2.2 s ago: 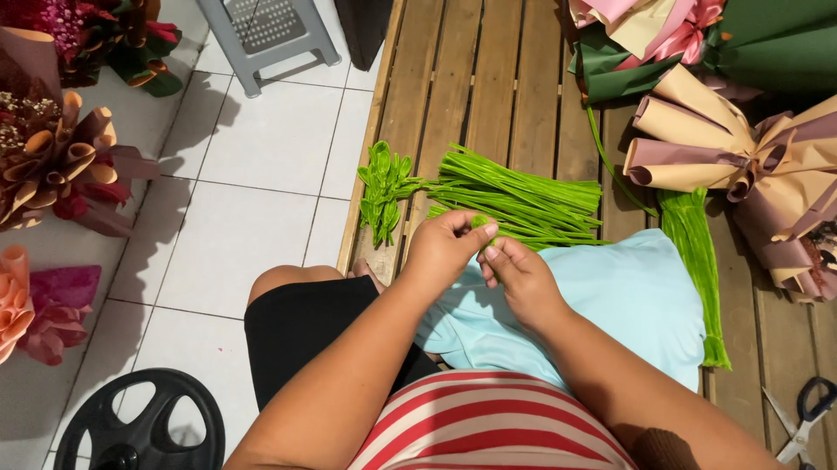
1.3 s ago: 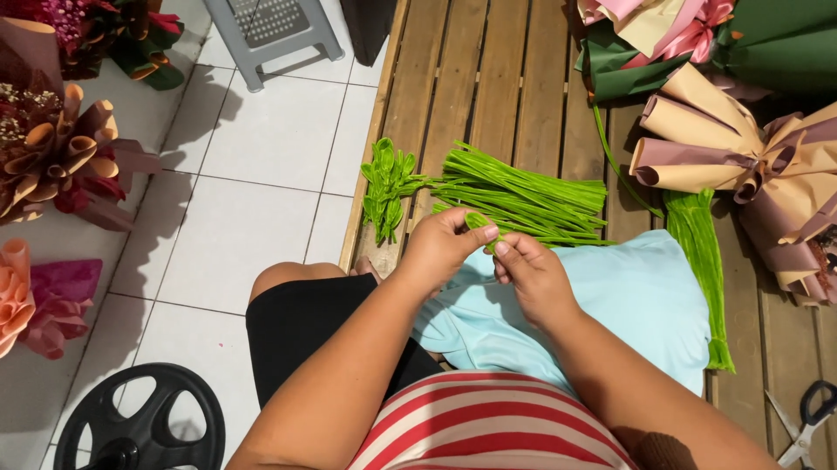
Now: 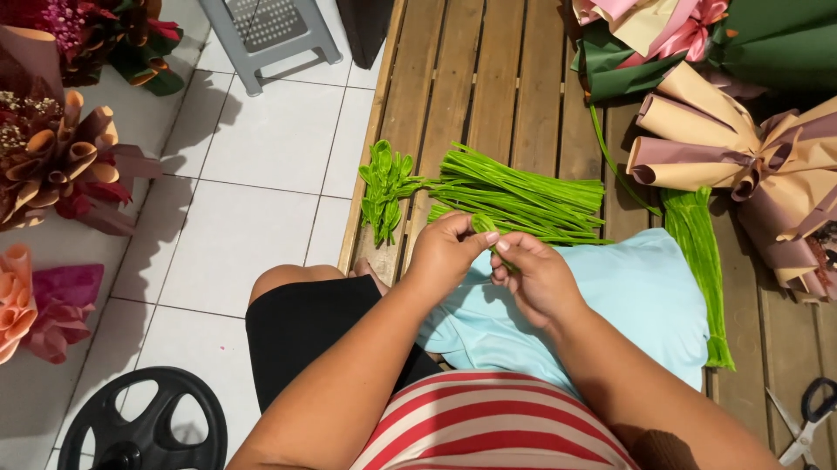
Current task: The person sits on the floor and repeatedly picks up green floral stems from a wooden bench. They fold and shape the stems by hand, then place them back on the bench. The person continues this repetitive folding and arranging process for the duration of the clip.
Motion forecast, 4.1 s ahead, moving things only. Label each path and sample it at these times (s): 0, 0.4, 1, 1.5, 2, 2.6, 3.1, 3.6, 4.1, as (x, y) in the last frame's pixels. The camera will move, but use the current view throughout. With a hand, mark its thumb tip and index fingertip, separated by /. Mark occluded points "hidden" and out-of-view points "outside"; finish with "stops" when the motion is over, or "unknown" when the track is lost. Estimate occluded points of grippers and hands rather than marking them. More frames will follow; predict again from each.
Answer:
green chenille stem: (488, 231) (492, 227) (495, 239) (499, 238) (509, 250) (497, 229) (505, 232) (518, 244) (505, 239)
left hand: (491, 239)/(484, 238) (496, 238)/(486, 244) (510, 232)/(503, 246) (509, 236)/(500, 242) (516, 249)/(518, 238) (504, 241)/(488, 244) (500, 228)/(492, 230) (520, 239)/(510, 238) (509, 243)/(503, 251)
right hand: (499, 243)/(498, 245) (502, 242)/(498, 249) (507, 244)/(485, 254) (510, 243)/(489, 254) (523, 262)/(512, 273) (505, 251)/(513, 255) (528, 235)/(511, 257) (527, 243)/(516, 255) (515, 258)/(525, 253)

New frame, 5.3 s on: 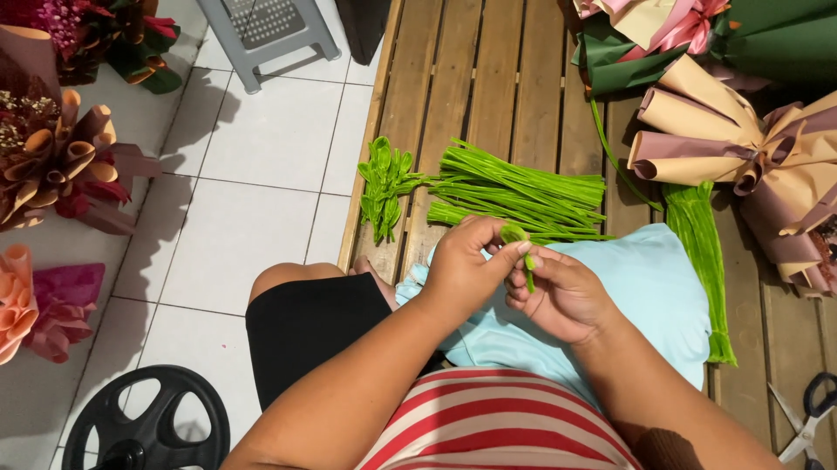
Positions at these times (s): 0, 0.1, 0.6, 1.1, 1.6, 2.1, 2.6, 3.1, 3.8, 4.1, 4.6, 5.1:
green chenille stem: (519, 245) (521, 248) (505, 234) (506, 231) (509, 231) (521, 239) (511, 236) (518, 242) (518, 241) (517, 240) (514, 241) (508, 238)
left hand: (524, 244)/(514, 243) (526, 247)/(515, 246) (500, 235)/(490, 242) (501, 221)/(493, 239) (512, 227)/(506, 232) (521, 243)/(516, 239) (507, 239)/(507, 242) (513, 243)/(510, 247) (518, 243)/(516, 250) (513, 234)/(507, 244) (517, 240)/(513, 238) (505, 239)/(498, 247)
right hand: (532, 260)/(518, 263) (531, 263)/(524, 265) (524, 261)/(534, 238) (535, 262)/(532, 237) (531, 257)/(527, 253) (530, 248)/(537, 247) (524, 266)/(524, 252) (531, 252)/(542, 243) (535, 259)/(546, 227) (532, 269)/(541, 232) (517, 263)/(516, 248) (516, 266)/(516, 269)

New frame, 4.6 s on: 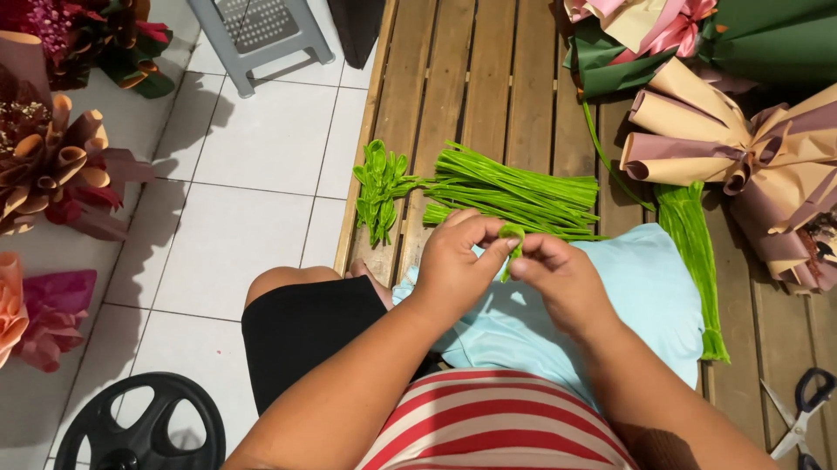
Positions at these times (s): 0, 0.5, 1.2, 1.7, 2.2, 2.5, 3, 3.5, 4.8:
green chenille stem: (510, 242) (504, 238) (496, 239) (491, 243) (493, 249) (493, 246) (502, 249) (502, 239) (492, 226)
left hand: (513, 240)/(508, 238) (501, 239)/(494, 247) (507, 230)/(506, 235) (511, 251)/(511, 245) (510, 262)/(510, 258) (513, 264)/(511, 249) (511, 267)/(508, 229) (508, 261)/(503, 221) (504, 243)/(495, 255)
right hand: (513, 263)/(511, 249) (512, 266)/(512, 269) (513, 263)/(516, 273) (504, 269)/(506, 269) (518, 283)/(523, 291) (514, 277)/(519, 287) (525, 278)/(515, 293) (518, 268)/(522, 270) (516, 258)/(524, 259)

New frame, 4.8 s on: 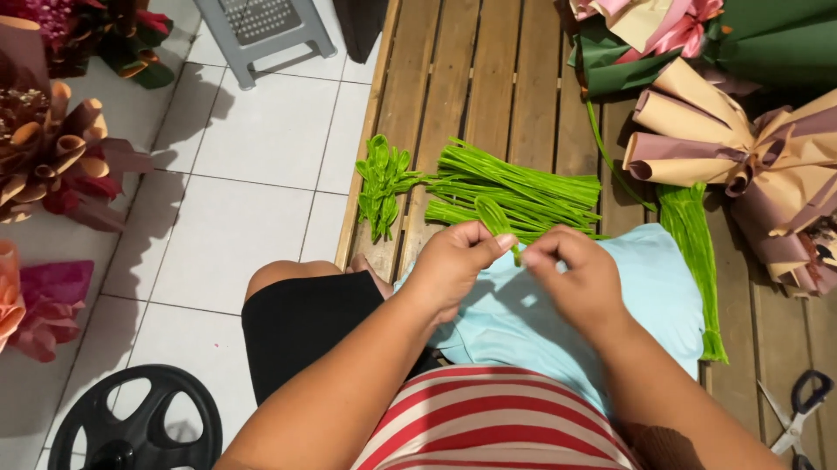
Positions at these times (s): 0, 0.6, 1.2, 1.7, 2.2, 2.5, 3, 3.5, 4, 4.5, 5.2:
green chenille stem: (497, 223) (518, 235) (491, 219) (486, 220) (547, 226) (551, 225) (544, 220) (390, 213) (403, 213) stops
left hand: (509, 241)/(499, 252) (524, 253)/(508, 257) (509, 235)/(503, 251) (499, 231)/(501, 239) (529, 253)/(535, 275) (529, 256)/(537, 275) (518, 246)/(530, 258) (386, 208)/(387, 206) (394, 227)/(388, 230) (383, 226)/(382, 231) (382, 223)/(383, 220)
right hand: (520, 256)/(528, 257) (537, 262)/(523, 272) (521, 248)/(524, 254) (536, 246)/(538, 235) (530, 231)/(523, 234) (539, 226)/(530, 229) (544, 228)/(543, 221) (539, 216)/(527, 219) (501, 246)/(501, 239) (504, 239)/(498, 239) (513, 227)/(514, 234)

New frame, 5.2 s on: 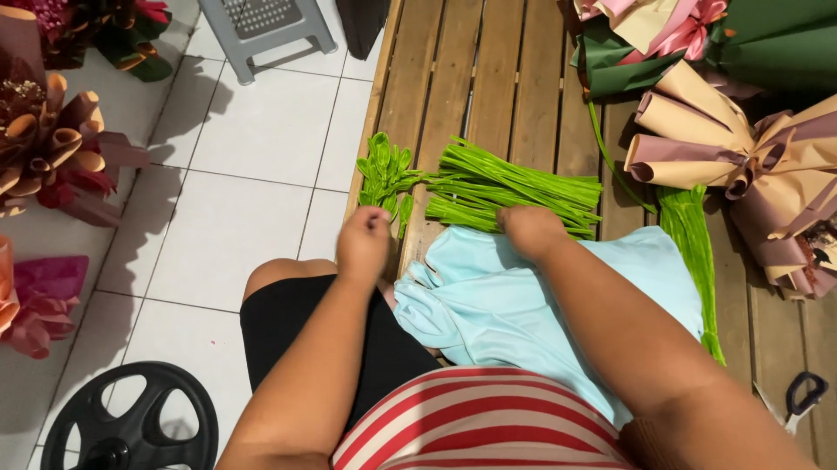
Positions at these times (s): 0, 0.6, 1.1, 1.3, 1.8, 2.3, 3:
green chenille stem: (497, 223) (488, 207) (467, 197) (450, 176) (443, 170) (467, 140) (442, 138)
left hand: (383, 220)/(385, 217) (456, 223)/(456, 220) (464, 192)/(486, 194) (447, 175)/(468, 184) (433, 158)/(457, 159) (492, 224)/(489, 218) (489, 226)/(483, 227)
right hand: (515, 226)/(515, 232) (518, 210)/(517, 201) (505, 227)/(493, 230) (496, 230)/(488, 238) (475, 258)/(472, 260) (498, 231)/(498, 232) (491, 248)/(502, 229)

